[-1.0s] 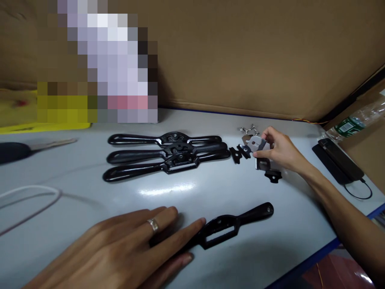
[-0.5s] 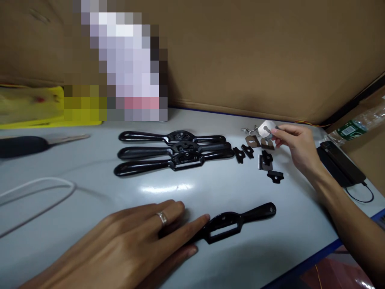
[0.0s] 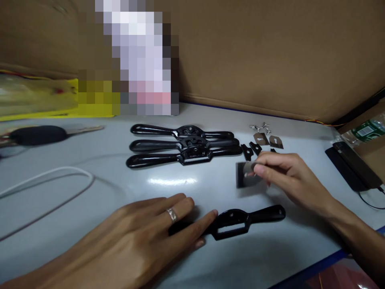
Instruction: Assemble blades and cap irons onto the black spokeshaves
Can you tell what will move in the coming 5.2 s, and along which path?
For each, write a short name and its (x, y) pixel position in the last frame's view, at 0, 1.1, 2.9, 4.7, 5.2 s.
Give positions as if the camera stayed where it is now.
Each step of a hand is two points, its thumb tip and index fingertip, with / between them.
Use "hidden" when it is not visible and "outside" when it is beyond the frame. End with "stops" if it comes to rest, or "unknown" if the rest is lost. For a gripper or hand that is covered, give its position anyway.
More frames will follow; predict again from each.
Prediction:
slotted steel blade: (247, 174) (230, 228) (229, 219) stops
black cap iron: (256, 148) (256, 148) (258, 154) (229, 229) (229, 229)
silver wing screw: hidden hidden hidden (263, 135) (274, 135)
left hand: (186, 227)/(209, 215) (188, 227)/(218, 217) (184, 248)/(197, 225) unknown
right hand: (237, 169)/(257, 183) (220, 225)/(241, 221) (255, 148)/(260, 154) (264, 136)/(260, 135) (267, 135)/(272, 136)

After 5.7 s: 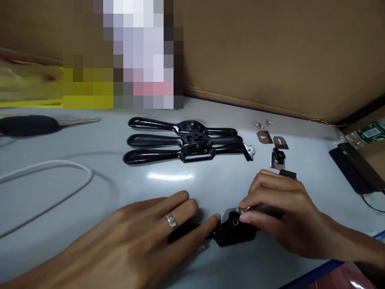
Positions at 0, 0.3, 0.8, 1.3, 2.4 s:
black spokeshave body: (235, 229) (234, 229) (234, 233) (232, 234) (229, 235)
silver wing screw: (241, 211) (235, 218) (235, 217) (236, 225) hidden
left hand: (174, 227)/(219, 219) (177, 228)/(218, 219) (180, 231)/(214, 223) (178, 235)/(218, 222) (179, 229)/(210, 226)
right hand: (233, 208)/(239, 224) (230, 212)/(234, 228) (245, 212)/(243, 234) (246, 214)/(240, 236) (235, 213)/(236, 237)

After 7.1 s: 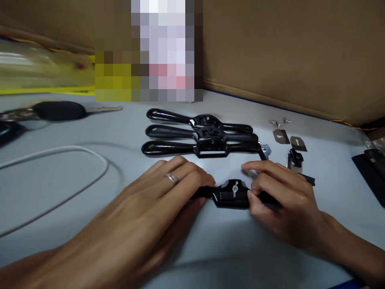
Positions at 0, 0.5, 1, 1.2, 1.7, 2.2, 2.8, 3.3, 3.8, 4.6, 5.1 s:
black spokeshave body: (232, 195) (231, 195) (232, 195) (231, 195) (233, 195) (232, 194) (231, 194) (232, 202) (229, 201) (232, 204) (231, 204)
black cap iron: (233, 193) (233, 193) (233, 194) (232, 193) (233, 194) (233, 194) (232, 193) (233, 200) (230, 197) (232, 201) (232, 201)
silver wing screw: (235, 189) (234, 189) (235, 189) (235, 189) (235, 188) (235, 188) (234, 188) (234, 196) (230, 192) (232, 196) (232, 196)
left hand: (200, 187)/(212, 193) (198, 187)/(211, 195) (197, 189)/(211, 195) (200, 186)/(213, 195) (194, 191)/(220, 187) (199, 193)/(218, 189) (193, 198)/(223, 178) (192, 197)/(231, 183) (177, 205)/(218, 192) (175, 207)/(220, 197) (178, 208)/(221, 196)
right hand: (256, 183)/(248, 203) (253, 184)/(242, 196) (250, 183)/(243, 197) (257, 185)/(234, 191) (258, 190)/(235, 178) (249, 194)/(232, 174) (255, 193)/(241, 179) (258, 198)/(234, 194) (264, 194)/(240, 193) (262, 201)/(231, 195) (264, 200)/(239, 207)

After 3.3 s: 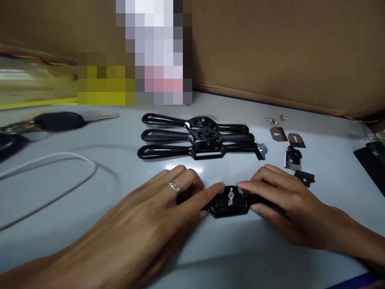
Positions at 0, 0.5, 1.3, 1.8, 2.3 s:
left hand: (189, 199)/(228, 184) (176, 207)/(216, 193) (173, 210)/(218, 198) (176, 211)/(219, 197) unknown
right hand: (256, 197)/(232, 194) (262, 193)/(237, 193) (260, 200)/(229, 195) (262, 199)/(237, 207) (264, 196)/(237, 196)

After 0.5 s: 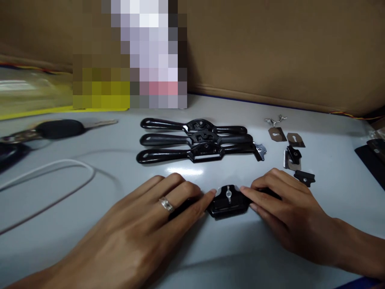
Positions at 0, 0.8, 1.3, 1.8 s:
right hand: (262, 194)/(238, 194) (261, 201)/(229, 196) (263, 200)/(238, 209) (265, 197)/(237, 197)

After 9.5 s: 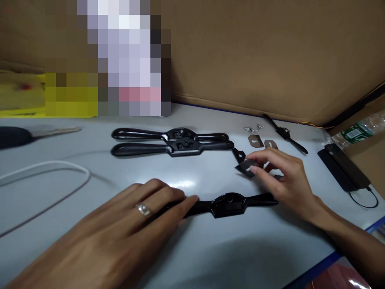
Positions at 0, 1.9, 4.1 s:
black spokeshave body: (228, 206) (229, 217) (229, 217)
steel blade with black cap iron: (247, 168) (231, 209) (231, 209)
silver wing screw: (259, 127) hidden (264, 154)
right hand: (250, 165)/(243, 164) (261, 137)/(257, 116) (267, 153)/(263, 160)

